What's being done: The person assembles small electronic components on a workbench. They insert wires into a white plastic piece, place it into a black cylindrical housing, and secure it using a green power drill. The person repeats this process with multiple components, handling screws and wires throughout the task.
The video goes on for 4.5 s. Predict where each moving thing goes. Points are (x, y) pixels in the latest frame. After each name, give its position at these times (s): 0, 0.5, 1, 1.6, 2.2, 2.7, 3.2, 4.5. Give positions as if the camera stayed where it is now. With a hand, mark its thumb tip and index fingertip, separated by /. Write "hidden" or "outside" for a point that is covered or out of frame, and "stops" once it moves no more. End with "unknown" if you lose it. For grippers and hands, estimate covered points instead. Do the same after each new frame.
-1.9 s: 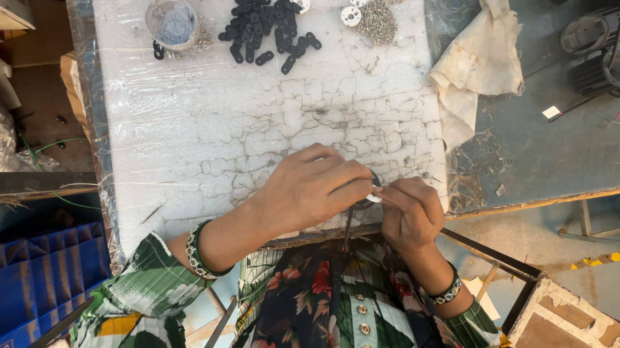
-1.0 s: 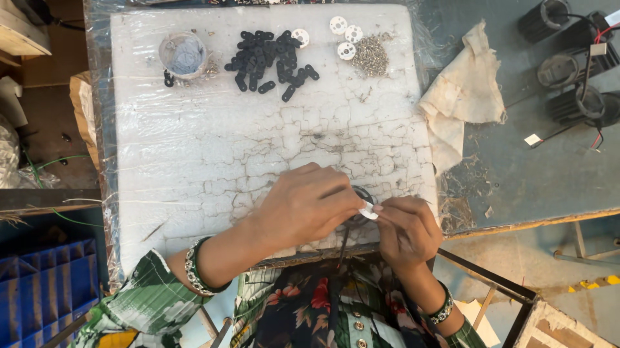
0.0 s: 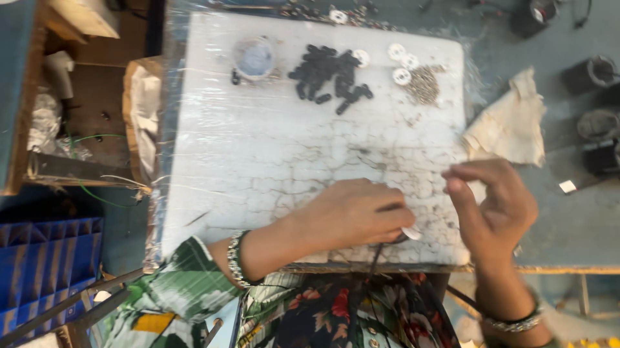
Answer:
thin paste applicator stick: hidden hidden (254, 58) (253, 56) (268, 64) (273, 48) (266, 57) hidden
left hand: (398, 235)/(404, 223) (399, 228)/(404, 215) (401, 225)/(409, 213) (398, 222)/(406, 211) (398, 226)/(408, 212) (398, 226)/(405, 211) (397, 228)/(406, 211) (390, 228)/(387, 217)
right hand: (448, 179)/(455, 175) (285, 65)/(282, 56) (257, 50)/(254, 43) (264, 52)/(259, 52) (300, 82)/(281, 74) (283, 47)/(280, 41) (286, 54)/(278, 52) (484, 194)/(485, 199)

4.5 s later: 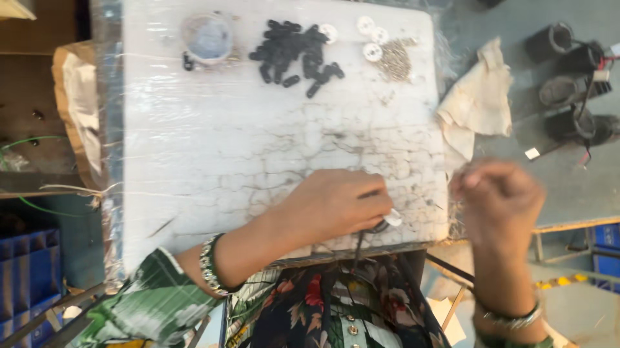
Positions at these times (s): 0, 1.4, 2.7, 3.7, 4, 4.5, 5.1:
thin paste applicator stick: hidden (405, 229) (414, 229) (412, 228) (413, 221) (444, 209) (207, 41)
right hand: (468, 177)/(470, 182) (423, 230)/(428, 233) (441, 227)/(445, 232) (437, 226)/(441, 228) (434, 226)/(441, 225) (453, 200)/(455, 200) (237, 34)/(221, 39)

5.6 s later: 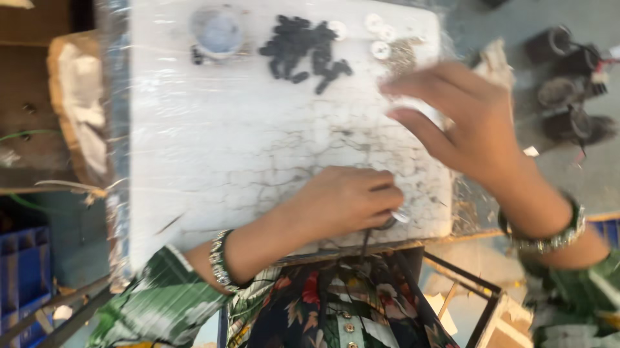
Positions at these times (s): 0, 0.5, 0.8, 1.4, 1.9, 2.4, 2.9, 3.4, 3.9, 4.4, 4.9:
white round LED holder disc: (399, 217) (400, 216) (404, 217) (406, 220) (402, 224) (398, 219) (393, 208) (389, 212) (386, 212) (387, 214) (384, 209)
black cylindrical housing with cable: (385, 219) (402, 209) (403, 209) (407, 207) (403, 208) (392, 215) (383, 214) stops
left hand: (391, 215)/(386, 203) (391, 217)/(394, 209) (393, 219)/(394, 212) (396, 224)/(404, 214) (391, 228)/(398, 215) (392, 225)/(385, 212) (396, 212)/(382, 208) (389, 216)/(377, 213) (380, 219)/(371, 213) (381, 217)/(372, 211) (380, 215)/(372, 205)
right hand: (393, 112)/(393, 90) (402, 226)/(417, 216) (402, 221)/(418, 217) (404, 218)/(418, 218) (402, 219)/(416, 221) (399, 225)/(405, 217) (398, 215)/(396, 214) (395, 218)/(394, 216) (396, 219)/(400, 202) (392, 224)/(406, 202) (394, 223)/(391, 210)

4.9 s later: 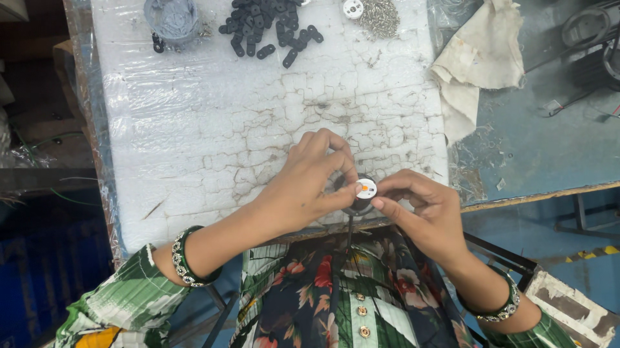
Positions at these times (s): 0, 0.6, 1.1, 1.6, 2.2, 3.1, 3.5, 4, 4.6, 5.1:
white round LED holder disc: (365, 189) (370, 192) (364, 199) (369, 197) (378, 202) (371, 198) (364, 200) (359, 198) (370, 222) (373, 222)
black cylindrical housing with cable: (356, 197) (355, 197) (360, 196) (369, 196) (381, 200) (373, 201) (366, 205) (358, 199) (370, 223) (372, 227)
left hand: (357, 195)/(349, 185) (357, 193)/(359, 168) (357, 209)/(361, 191) (351, 215)/(360, 195) (357, 215)/(360, 208) (351, 208)/(350, 208) (347, 221)/(357, 201) (349, 229)/(343, 202) (350, 230)/(354, 224) (351, 227)/(347, 226)
right hand: (379, 203)/(376, 189) (380, 201)/(379, 199) (376, 203)/(371, 203) (381, 202)/(381, 197) (385, 202)/(390, 195) (401, 220)/(408, 204) (360, 246)/(349, 231) (374, 251)/(372, 249) (396, 258)/(409, 241) (358, 236)/(386, 205)

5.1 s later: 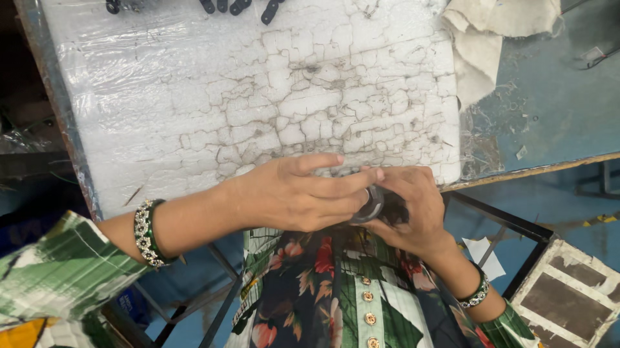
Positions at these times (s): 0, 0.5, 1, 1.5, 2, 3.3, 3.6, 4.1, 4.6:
black cylindrical housing with cable: (367, 203) (368, 200) (365, 199) (364, 198) (360, 198) (358, 197) (357, 199) (349, 203) (346, 199)
left hand: (343, 204)/(339, 203) (340, 197)/(338, 201) (337, 206)/(345, 199) (337, 209)/(347, 202) (331, 209)/(338, 205) (330, 209)/(340, 203) (329, 208)/(339, 203) (325, 213)/(334, 208) (326, 213)/(330, 208)
right hand: (354, 213)/(382, 179) (352, 211)/(380, 175) (351, 214)/(377, 178) (349, 214)/(375, 178) (400, 100)/(408, 71) (382, 27)/(378, 18) (374, 29)/(374, 23) (369, 28)/(377, 21) (390, 9)/outside

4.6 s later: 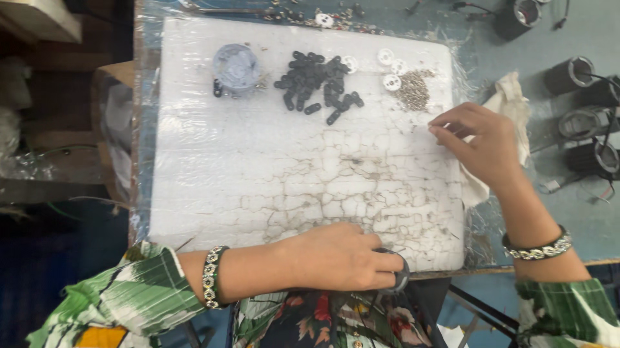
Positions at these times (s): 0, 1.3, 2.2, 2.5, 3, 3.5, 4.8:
right hand: (434, 132)/(434, 124) (325, 72)/(324, 67) (417, 124)/(418, 117) (424, 12)/outside outside outside outside

